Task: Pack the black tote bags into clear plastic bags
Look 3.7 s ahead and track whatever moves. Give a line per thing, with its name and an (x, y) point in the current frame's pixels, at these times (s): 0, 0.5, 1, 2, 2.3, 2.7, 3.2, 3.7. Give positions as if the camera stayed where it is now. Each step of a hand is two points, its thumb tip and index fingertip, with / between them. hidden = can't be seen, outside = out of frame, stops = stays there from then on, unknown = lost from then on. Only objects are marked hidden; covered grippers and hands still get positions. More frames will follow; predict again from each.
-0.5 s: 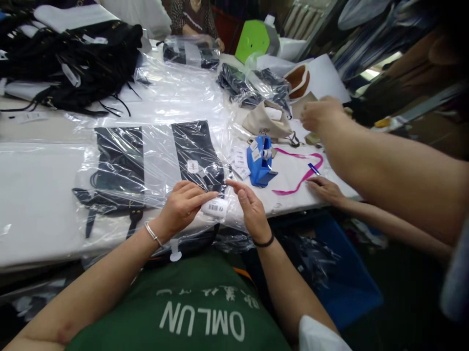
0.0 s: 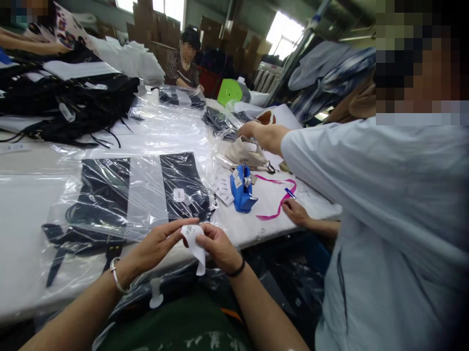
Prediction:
black tote bag in clear plastic bag: (143, 192) (143, 192) (143, 192) (143, 192) (143, 192) (143, 192) (151, 200) hidden
white barcode sticker: (193, 235) (178, 232) (178, 233) (195, 248) (179, 242) (161, 220) (100, 163) (92, 168)
left hand: (185, 232)/(196, 223) (178, 224)/(181, 212) (178, 233)/(182, 230) (187, 243)/(201, 216) (178, 232)/(192, 219) (149, 211)/(158, 203) (111, 197)/(105, 185) unknown
right hand: (196, 238)/(192, 238) (189, 236)/(188, 236) (190, 237)/(185, 235) (223, 233)/(219, 219) (192, 235)/(191, 236) (176, 215)/(180, 219) (120, 163)/(128, 170) (111, 171)/(115, 174)

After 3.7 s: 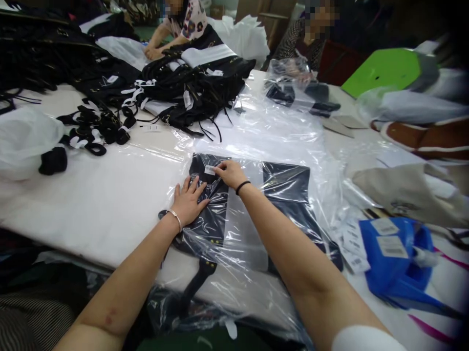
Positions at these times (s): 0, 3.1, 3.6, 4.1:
black tote bag in clear plastic bag: hidden (244, 213) (247, 212) (279, 202)
white barcode sticker: (210, 170) (221, 175) hidden hidden
right hand: (214, 168)/(216, 172) (253, 240)/(256, 217) (260, 239)/(261, 210) (259, 222)/(252, 213)

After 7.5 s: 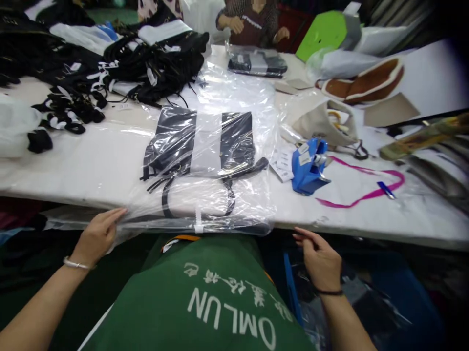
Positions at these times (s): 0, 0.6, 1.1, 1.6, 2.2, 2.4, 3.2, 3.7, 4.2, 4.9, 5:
black tote bag in clear plastic bag: (207, 148) (207, 132) (207, 133) (206, 132) (209, 143) (207, 144) (206, 135) (208, 135) (205, 136) stops
left hand: (119, 220)/(128, 207) (129, 208)/(128, 197) (132, 201)/(129, 192) unknown
right hand: (303, 233)/(295, 225) (203, 159)/(198, 147) (254, 207)/(256, 189) (286, 200)/(283, 188) (248, 226)/(239, 208) (210, 240)/(198, 231) (229, 212)/(226, 212) (203, 218)/(201, 214) (199, 217)/(195, 209) (195, 230)/(188, 224) (198, 226)/(189, 223)

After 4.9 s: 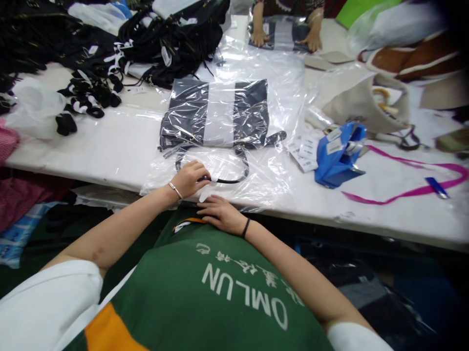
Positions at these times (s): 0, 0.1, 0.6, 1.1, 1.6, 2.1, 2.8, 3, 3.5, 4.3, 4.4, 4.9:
left hand: (209, 181)/(208, 179) (208, 187)/(207, 186) (209, 193)/(208, 194) (177, 204)/(183, 190) (232, 191)/(245, 186) (212, 214)/(224, 213) (143, 180)/(140, 172) (179, 159)/(181, 155) (221, 143)/(218, 142) (216, 148)/(212, 153) stops
right hand: (206, 216)/(199, 209) (209, 213)/(201, 209) (213, 195)/(209, 189) (309, 196)/(313, 184) (304, 192)/(304, 202) (224, 143)/(220, 150) (178, 171)/(196, 151) (180, 172)/(192, 153) (204, 151)/(196, 157) (212, 152)/(207, 156) (208, 167)/(208, 170) (225, 149)/(224, 142)

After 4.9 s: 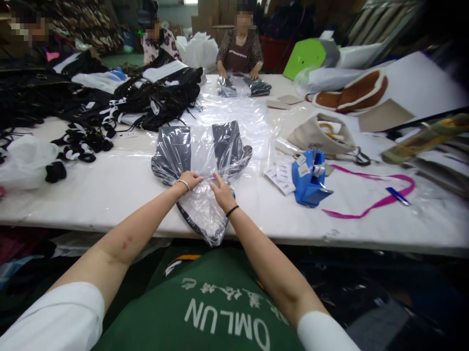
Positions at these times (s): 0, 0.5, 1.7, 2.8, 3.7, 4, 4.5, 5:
black tote bag in clear plastic bag: (202, 156) (205, 157) (202, 157) (202, 155) (201, 159) (174, 168) (172, 167) (165, 181)
left hand: (205, 179)/(200, 184) (205, 180)/(199, 185) (206, 179)/(202, 184) (207, 180)/(203, 185) (201, 185)/(197, 191) (151, 185)/(149, 186) (227, 168)/(228, 162) (213, 204)/(217, 193)
right hand: (211, 183)/(209, 176) (346, 184)/(330, 187) (330, 210)/(351, 204) (210, 182)/(216, 181) (222, 198)/(224, 191) (212, 208)/(206, 207) (239, 190)/(236, 188) (226, 187)/(228, 186)

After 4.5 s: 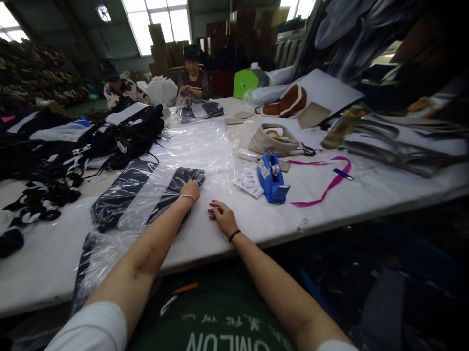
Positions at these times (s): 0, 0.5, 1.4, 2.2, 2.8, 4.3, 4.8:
black tote bag in clear plastic bag: (143, 203) (135, 221) (140, 220) stops
left hand: (198, 190)/(198, 184) (190, 230)/(192, 217) (197, 212)/(195, 213) (192, 217)/(195, 216) (202, 227)/(202, 220) (198, 229)/(203, 220) (198, 225)/(200, 223)
right hand: (212, 208)/(210, 206) (199, 209)/(203, 206) (198, 214)/(201, 211) (200, 216)/(203, 211) (204, 210)/(207, 209) (260, 204)/(264, 209) (204, 217)/(209, 220)

